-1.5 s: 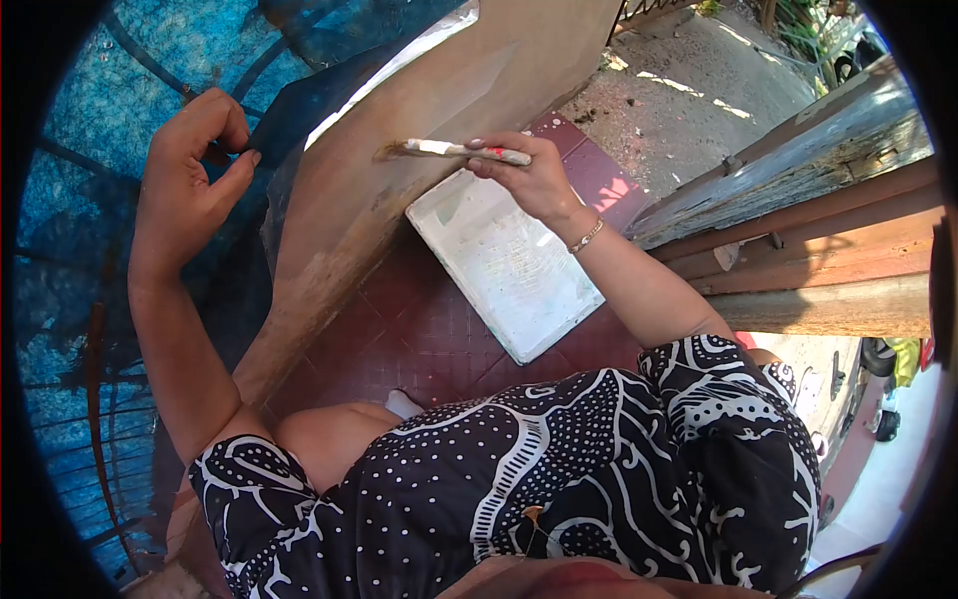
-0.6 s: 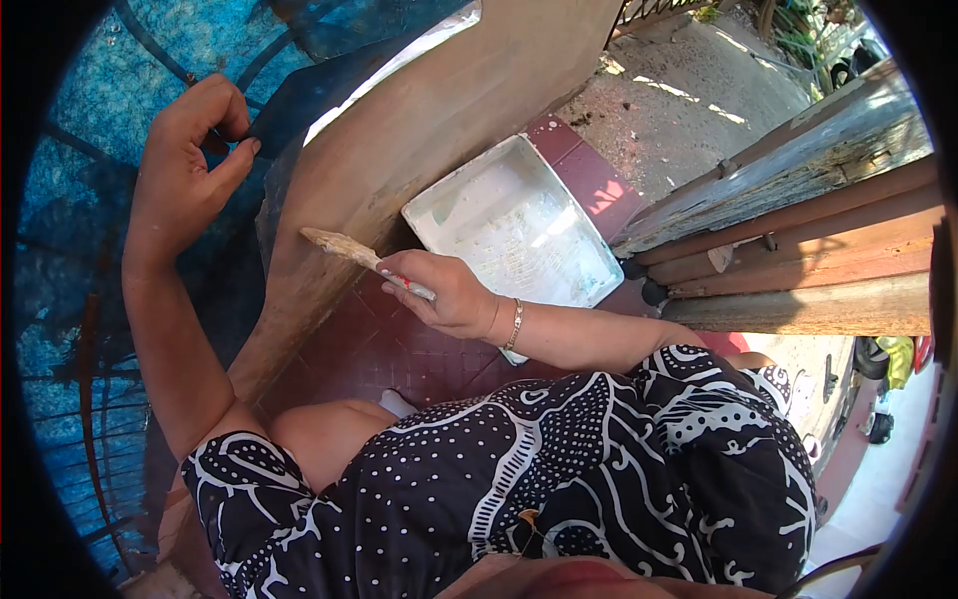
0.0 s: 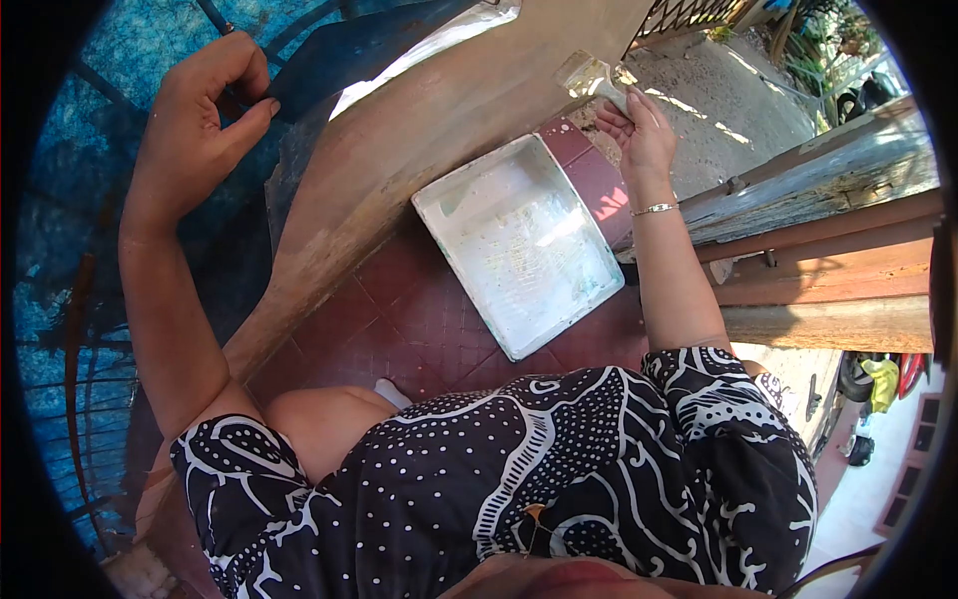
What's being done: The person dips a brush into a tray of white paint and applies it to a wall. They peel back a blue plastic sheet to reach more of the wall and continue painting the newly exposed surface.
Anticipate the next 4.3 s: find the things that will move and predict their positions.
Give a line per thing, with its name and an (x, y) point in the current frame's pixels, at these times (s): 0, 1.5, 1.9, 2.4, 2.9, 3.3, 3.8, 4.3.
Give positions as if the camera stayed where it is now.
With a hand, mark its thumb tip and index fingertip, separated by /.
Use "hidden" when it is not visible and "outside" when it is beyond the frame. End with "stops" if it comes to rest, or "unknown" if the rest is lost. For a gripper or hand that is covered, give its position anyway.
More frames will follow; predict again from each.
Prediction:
paintbrush with white handle: (602, 84) (421, 160) (393, 177) (544, 82) (336, 239) (589, 82) (371, 245) (529, 96)
blue plastic sheet: (141, 157) (140, 161) (124, 179) (120, 196) (117, 190) (122, 188) (141, 171) (125, 187)
left hand: (257, 97)/(237, 88) (272, 93)/(251, 84) (246, 100)/(231, 90) (253, 97)/(229, 89) (249, 102)/(229, 95) (255, 100)/(233, 90) (271, 97)/(257, 85) (249, 104)/(231, 97)
right hand: (631, 90)/(619, 85) (442, 207)/(447, 174) (436, 192)/(427, 168) (538, 113)/(537, 109) (380, 252)/(358, 230) (587, 111)/(583, 97) (406, 277)/(394, 243) (553, 130)/(548, 112)

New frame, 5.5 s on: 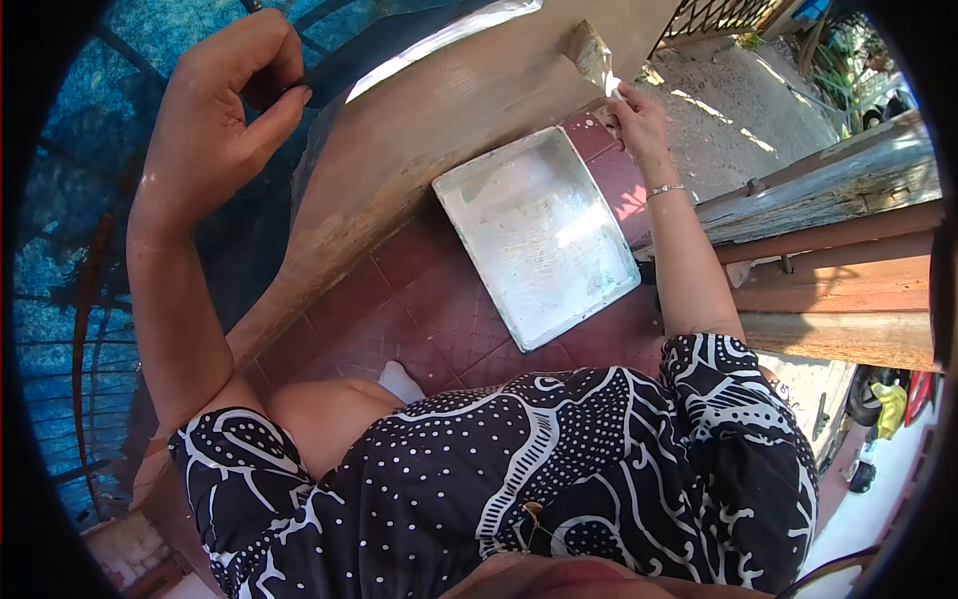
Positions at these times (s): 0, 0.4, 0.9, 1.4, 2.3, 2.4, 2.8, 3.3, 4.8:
paintbrush with white handle: (602, 70) (423, 186) (613, 94) (442, 157) (512, 92) (439, 163) (568, 84) (637, 28) (608, 56)
blue plastic sheet: (150, 153) (159, 129) (170, 129) (184, 92) (186, 89) (187, 92) (190, 104) (209, 93) (225, 112)
left hand: (285, 88)/(270, 77) (325, 82)/(309, 63) (322, 88)/(309, 72) (335, 80)/(329, 61) (342, 87)/(337, 66) unknown
right hand: (610, 97)/(605, 86) (453, 227)/(447, 196) (612, 118)/(609, 106) (479, 203)/(468, 164) (520, 144)/(525, 108) (483, 197)/(478, 161) (579, 120)/(575, 100) (628, 56)/(637, 41) (600, 86)/(611, 67)

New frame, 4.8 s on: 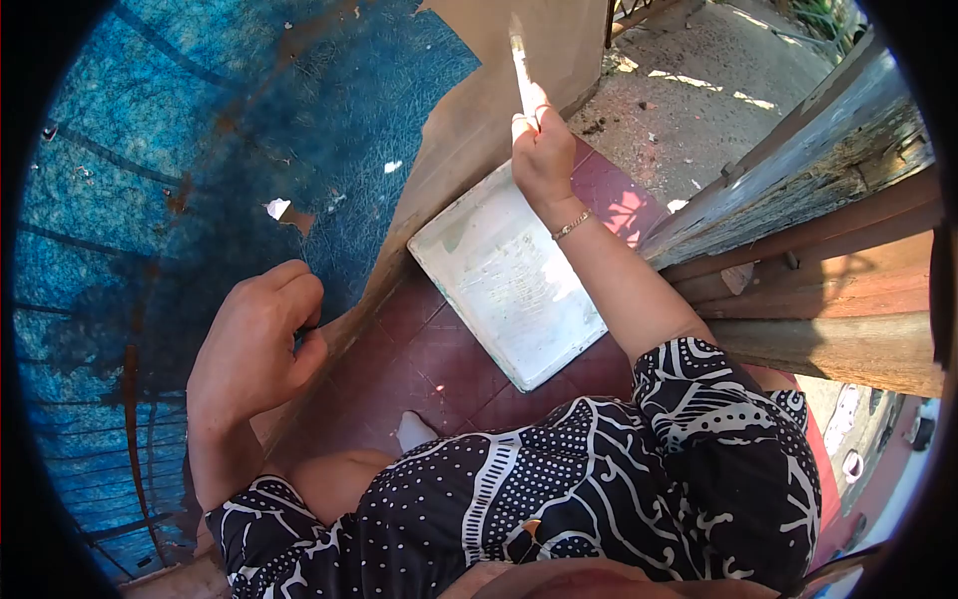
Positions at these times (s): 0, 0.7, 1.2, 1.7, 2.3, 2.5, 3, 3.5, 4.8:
paintbrush with white handle: (522, 75) (533, 124) (415, 262) (524, 162) (530, 162) (531, 154) (535, 155) (548, 170) (552, 204)
blue plastic sheet: (198, 243) (190, 239) (187, 236) (186, 245) (186, 280) stops
left hand: (307, 331)/(297, 323) (333, 293)/(327, 287) (348, 268)/(337, 261) (356, 258)/(347, 247) (325, 414)/(318, 418) (344, 435)/(343, 440) (322, 412)/(324, 414) (348, 428)/(346, 425) (430, 431)/(431, 424)
right hand: (523, 111)/(531, 85) (531, 157)/(540, 136) (450, 281)/(439, 255) (529, 195)/(533, 173) (535, 198)/(538, 178) (533, 190)/(537, 172) (535, 189)/(536, 195) (551, 207)/(564, 194) (546, 235)/(559, 233)

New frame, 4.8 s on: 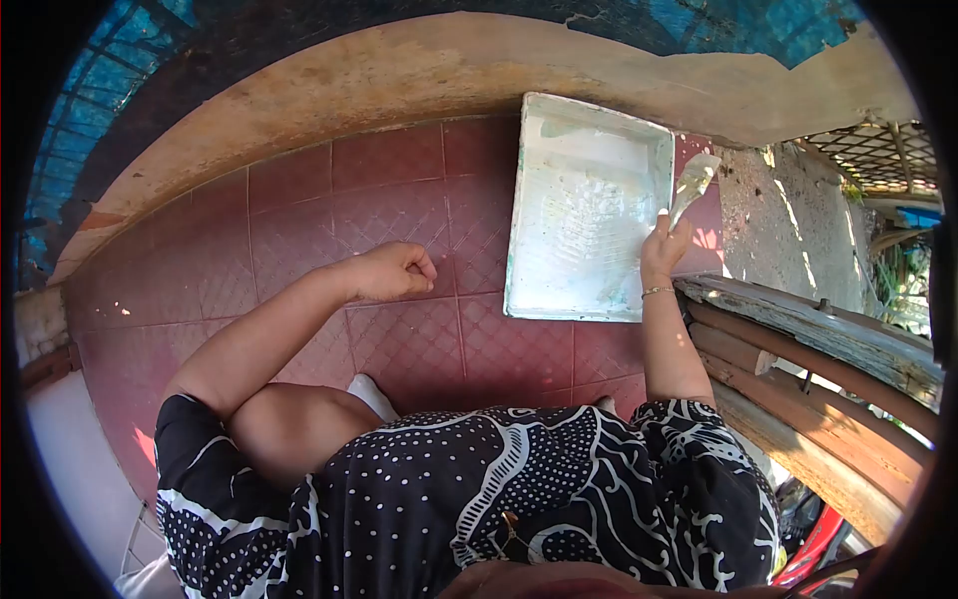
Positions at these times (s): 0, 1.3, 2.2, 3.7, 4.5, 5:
paintbrush with white handle: (689, 190) (564, 178) (596, 207) (584, 241) (582, 237) (598, 244)
blue plastic sheet: (187, 52) (187, 52) (187, 52) (187, 52) outside (165, 9)
left hand: (424, 285)/(425, 277) (378, 261)/(382, 226) (467, 14)/(450, 36) (614, 30)/(712, 13) outside unknown
right hand: (664, 205)/(668, 213) (587, 216)/(588, 199) (594, 209)/(600, 197) (579, 242)/(586, 237) (578, 241)/(582, 234) (615, 226)/(610, 223)

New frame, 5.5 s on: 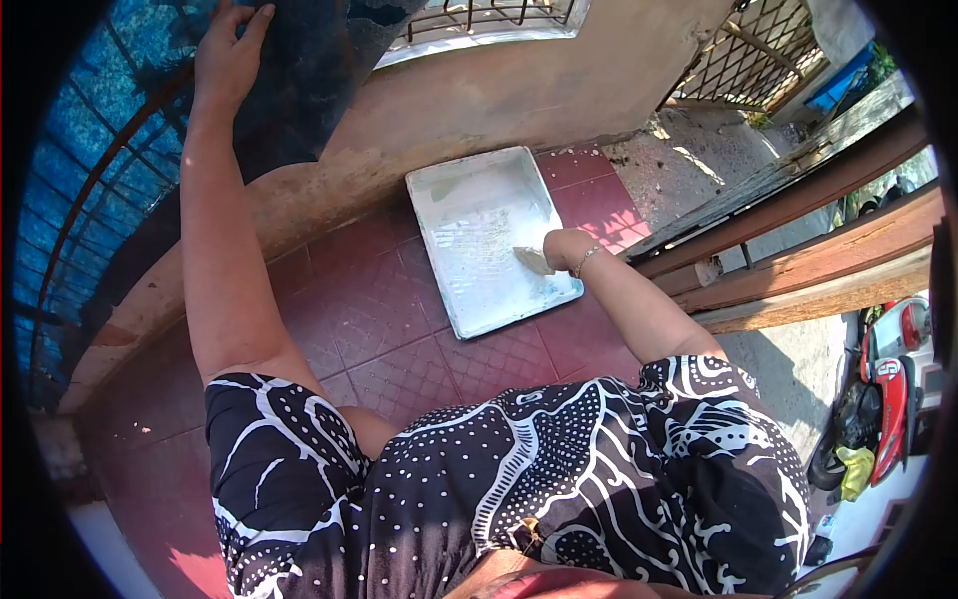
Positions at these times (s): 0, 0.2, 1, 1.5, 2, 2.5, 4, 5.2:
paintbrush with white handle: (536, 261) (525, 241) (530, 234) (502, 244) (525, 232) (536, 219) (521, 235) (512, 207)
blue plastic sheet: (168, 120) (163, 114) (175, 110) (167, 99) (157, 117) (153, 136) (160, 106) (158, 125)
left hand: (262, 6)/(254, 6) (257, 14)/(252, 21) (252, 15)/(250, 23) (249, 13)/(249, 10) (246, 14)/outside (242, 18)/(248, 26) (242, 23)/(247, 20) (248, 26)/(248, 49)
right hand: (562, 255)/(563, 258) (559, 242)/(556, 242) (549, 250)/(556, 249) (524, 254)/(524, 243) (548, 238)/(551, 247) (550, 237)/(558, 241) (548, 237)/(539, 252) (536, 198)/(540, 199)

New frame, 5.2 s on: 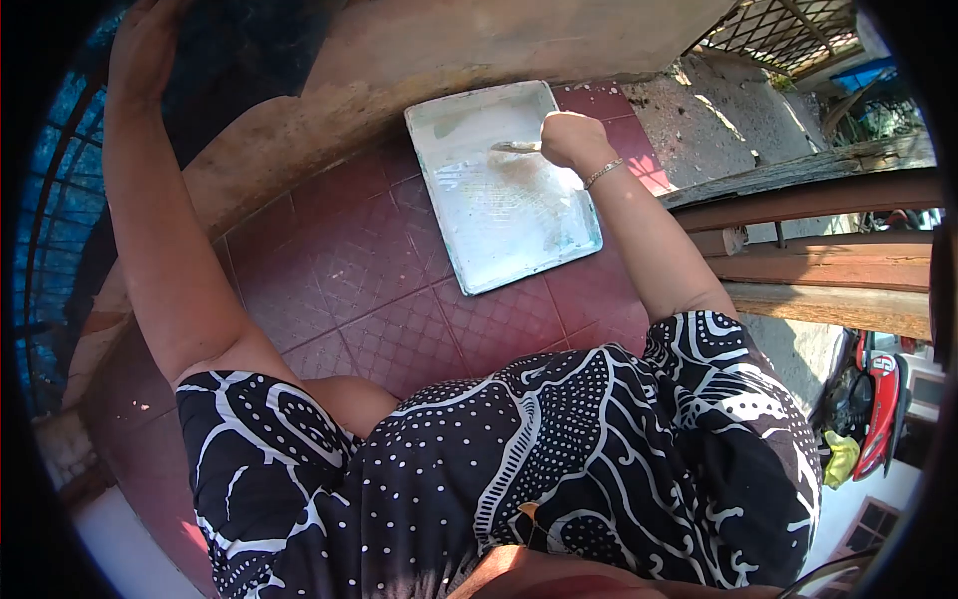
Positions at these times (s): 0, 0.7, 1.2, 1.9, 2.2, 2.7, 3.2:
paintbrush with white handle: (524, 147) (551, 137) (564, 88) (330, 102) (482, 32) (388, 39) (430, 14)
blue plastic sheet: (112, 97) (112, 76) (104, 89) (104, 104) (96, 113) (97, 118) (84, 146)
right hand: (553, 139)/(557, 140) (582, 145)/(571, 162) (578, 110)/(569, 123) (338, 127)/(340, 123) (503, 50)/(501, 48) (373, 76)/(379, 66) (450, 40)/(447, 37)

